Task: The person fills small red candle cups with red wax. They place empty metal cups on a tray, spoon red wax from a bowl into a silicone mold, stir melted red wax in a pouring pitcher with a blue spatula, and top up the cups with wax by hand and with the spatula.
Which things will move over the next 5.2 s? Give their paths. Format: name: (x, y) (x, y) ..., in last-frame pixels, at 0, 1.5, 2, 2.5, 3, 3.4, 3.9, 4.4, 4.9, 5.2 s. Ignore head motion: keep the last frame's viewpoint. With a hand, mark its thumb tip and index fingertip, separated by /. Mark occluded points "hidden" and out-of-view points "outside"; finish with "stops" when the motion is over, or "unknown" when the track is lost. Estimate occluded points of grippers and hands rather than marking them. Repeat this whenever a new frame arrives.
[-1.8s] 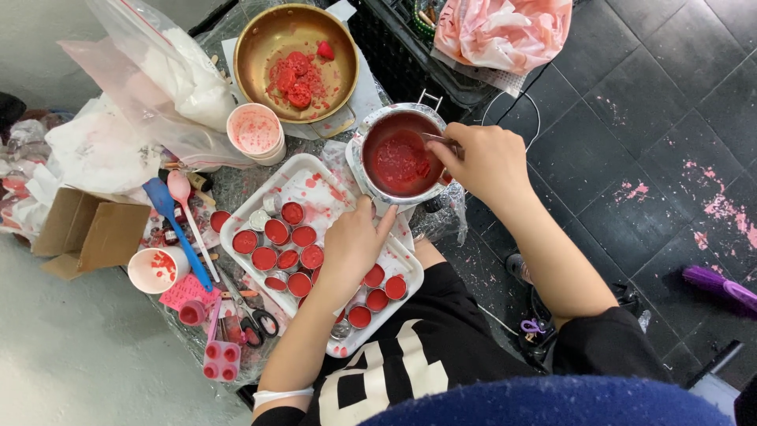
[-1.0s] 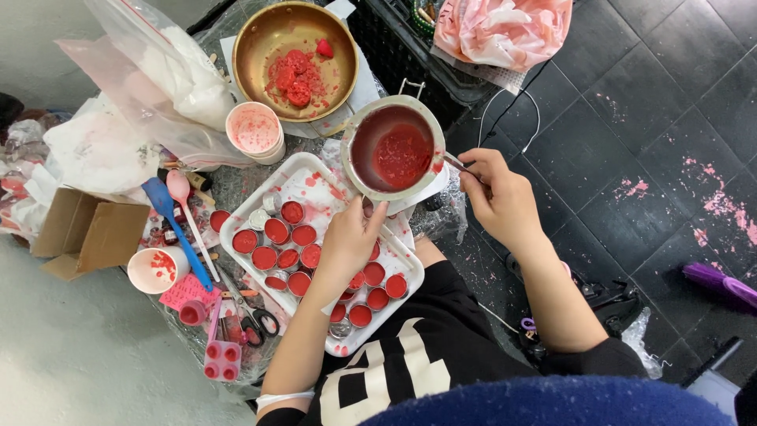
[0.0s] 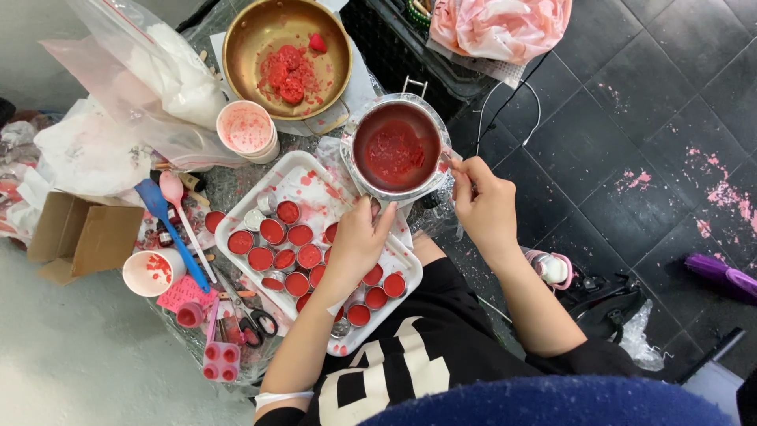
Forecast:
thin metal stirring tool: (455, 178) (433, 149) (427, 136) (456, 161) (459, 170) (460, 170) (441, 168) (449, 140) (436, 139) (435, 131)
right hand: (454, 169)/(454, 169) (424, 151)/(432, 149) (425, 143)/(417, 129) (461, 163)/(456, 156) (464, 168)/(469, 175) (457, 170)/(467, 179) (447, 174)/(447, 174) (440, 142)/(446, 140) (427, 147)/(438, 143) (433, 135)/(438, 138)

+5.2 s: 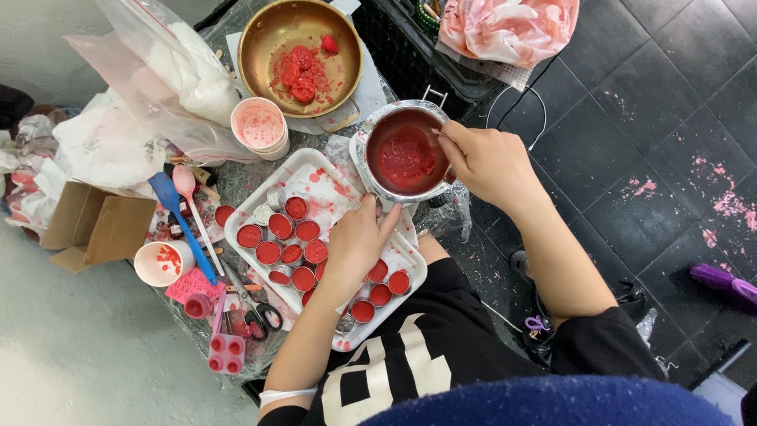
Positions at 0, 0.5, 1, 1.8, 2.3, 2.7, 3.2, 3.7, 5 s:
thin metal stirring tool: (442, 135) (434, 139) (448, 134) (466, 183) (459, 186) (464, 172) (455, 140) (460, 165) (441, 140)
right hand: (440, 139)/(445, 142) (433, 139)/(426, 130) (450, 143)/(451, 134) (464, 185)/(474, 193) (458, 190)/(465, 191) (459, 173)/(460, 166) (463, 145)/(458, 135) (473, 170)/(470, 176) (452, 140)/(445, 135)

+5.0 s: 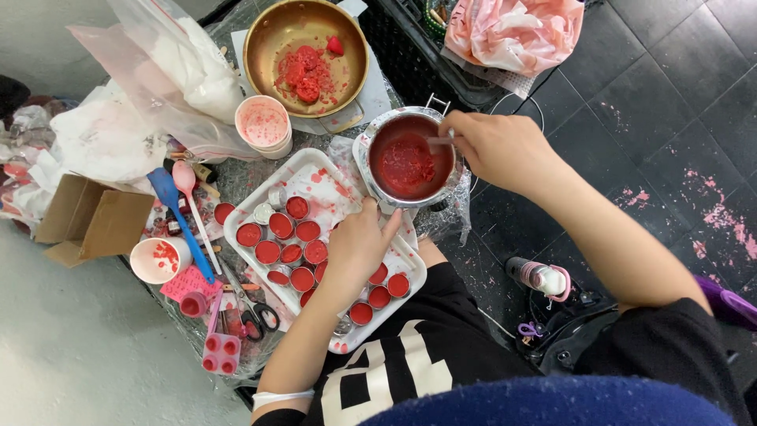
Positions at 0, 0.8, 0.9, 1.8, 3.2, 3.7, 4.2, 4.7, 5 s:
steel pouring pitcher with wire handle: (412, 157) (416, 151) (415, 152) (405, 152) (412, 140) stops
thin metal stirring tool: (444, 140) hidden hidden (420, 145) (449, 120) (231, 294) (209, 302) hidden hidden
left hand: (400, 212)/(373, 213) (401, 206)/(371, 210) (400, 207)/(371, 210) (387, 205)/(356, 196) (298, 228)/(275, 206) (243, 299)/(235, 285) (212, 295)/(205, 293) (210, 271)/(203, 286) (197, 272)/(197, 285)
right hand: (455, 140)/(448, 135) (449, 182)/(454, 183) (445, 188)/(441, 183) (421, 156)/(431, 147) (455, 126)/(452, 88) (255, 301)/(234, 282) (234, 307)/(222, 285) (212, 250)/(201, 206) (223, 247)/(208, 218)

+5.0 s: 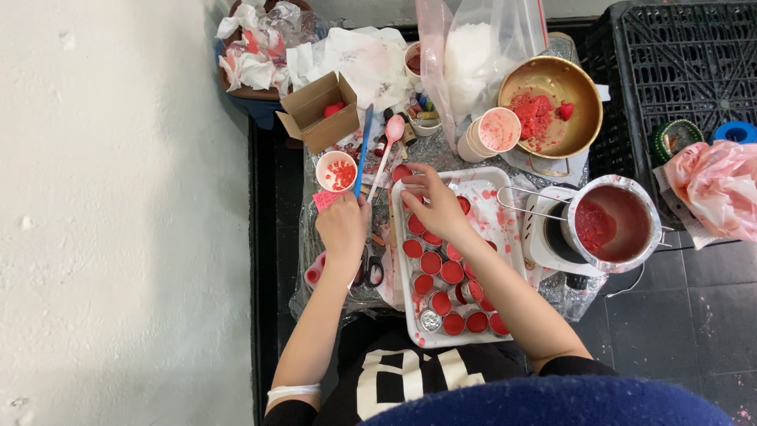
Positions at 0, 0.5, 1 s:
blue silicone spatula: (363, 153) (395, 157) (731, 281)
left hand: (361, 198)/(351, 207) (374, 214)/(369, 210) (542, 235)/(545, 217)
right hand: (405, 196)/(410, 167) (409, 208)/(397, 191) outside/(746, 286)

